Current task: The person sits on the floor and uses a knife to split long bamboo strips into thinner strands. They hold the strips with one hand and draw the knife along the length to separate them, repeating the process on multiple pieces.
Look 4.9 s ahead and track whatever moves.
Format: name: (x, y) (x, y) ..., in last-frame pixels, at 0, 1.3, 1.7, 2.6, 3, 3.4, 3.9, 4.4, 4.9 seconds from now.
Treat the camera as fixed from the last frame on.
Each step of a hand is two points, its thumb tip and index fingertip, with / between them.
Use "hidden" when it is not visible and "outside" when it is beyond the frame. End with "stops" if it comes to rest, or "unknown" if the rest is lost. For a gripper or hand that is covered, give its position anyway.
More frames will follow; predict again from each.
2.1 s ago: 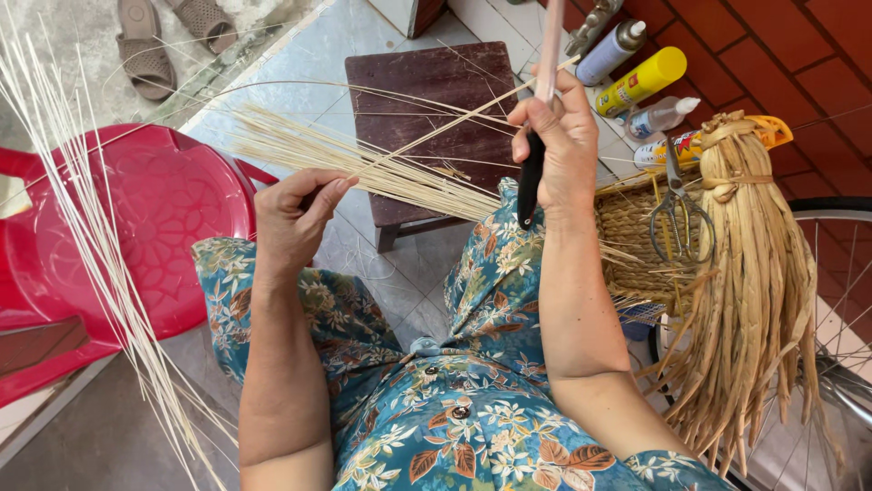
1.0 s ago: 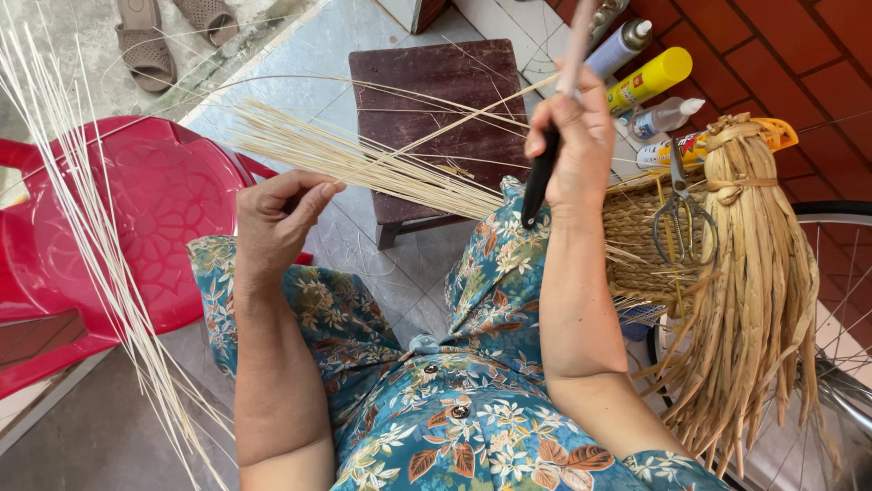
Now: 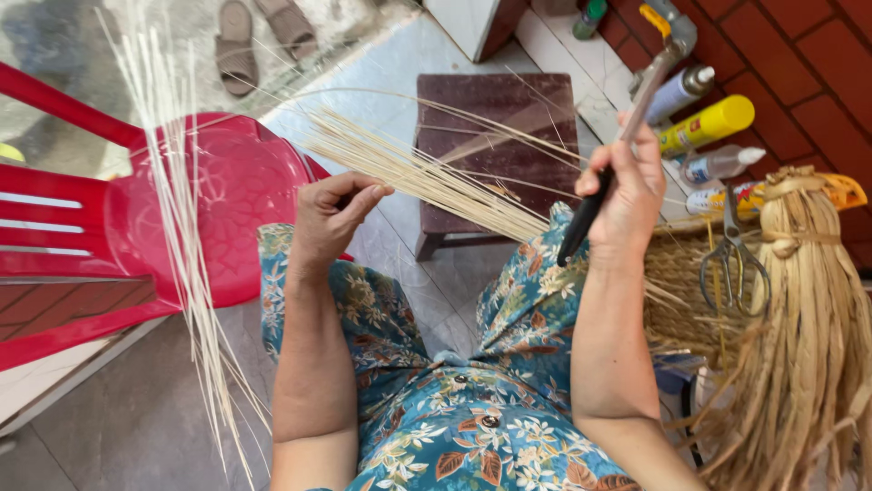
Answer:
black-handled knife: (617, 153) (475, 215) (508, 197) (470, 243) (468, 235) (567, 202) (481, 238) (562, 226) (536, 219)
thin bamboo strip: (416, 175) (393, 221) (391, 235) (424, 234) (420, 237) (402, 260) (418, 251) (394, 252) (417, 257)
left hand: (381, 185)/(385, 183) (355, 247)/(353, 244) (349, 265)/(344, 261) (405, 251)/(403, 240) (401, 256)/(403, 252) (376, 275)/(381, 274) (400, 267)/(402, 266) (377, 269)/(384, 272) (397, 271)/(400, 272)
right hand: (618, 138)/(623, 117) (468, 208)/(462, 167) (506, 188)/(502, 154) (457, 230)/(447, 202) (456, 224)/(448, 200) (567, 180)/(569, 156) (472, 230)/(465, 204) (555, 200)/(556, 156) (528, 209)/(525, 182)

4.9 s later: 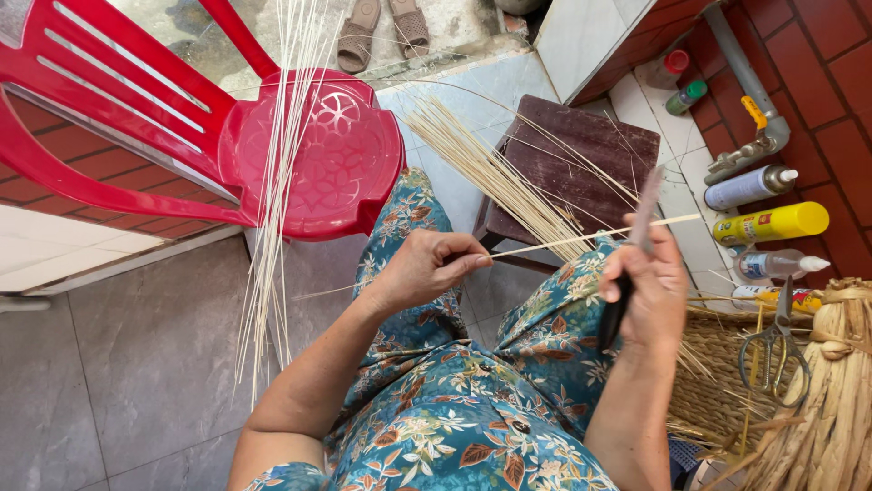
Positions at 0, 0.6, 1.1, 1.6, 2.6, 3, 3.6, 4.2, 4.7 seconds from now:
black-handled knife: (631, 259) (555, 263) (652, 246) (570, 274) (598, 263) (627, 247) (620, 249) (682, 257) (679, 175)
thin bamboo strip: (504, 254) (526, 235) (520, 245) (540, 239) (513, 237) (350, 205) (311, 169) (336, 127) (336, 127)
left hand: (486, 259)/(485, 262) (494, 246)/(494, 250) (477, 250)/(480, 254) (494, 247)/(496, 250) (494, 244)/(495, 250) (372, 165)/(382, 160) (317, 148)/(317, 149) (338, 142)/(331, 125) (489, 177)/(497, 169)
right hand: (627, 247)/(632, 220) (553, 261)/(552, 225) (651, 239)/(652, 210) (570, 271)/(577, 222) (600, 262)/(610, 213) (627, 244)/(618, 216) (623, 246)/(610, 220) (696, 245)/(679, 214) (667, 183)/(671, 176)

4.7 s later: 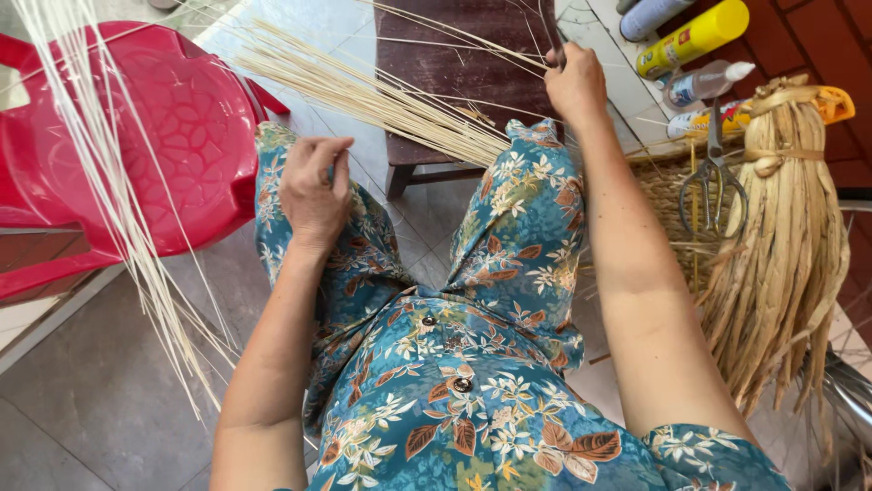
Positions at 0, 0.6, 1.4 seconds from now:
black-handled knife: (560, 52) (604, 58) (749, 87)
long curved bamboo strip: (409, 15) (394, 13) (648, 35)
left hand: (341, 142)/(346, 130) (394, 159)/(390, 101) (153, 176)/(75, 159)
right hand: (551, 66)/(552, 56) (585, 74)/(594, 67) (711, 88)/(717, 76)

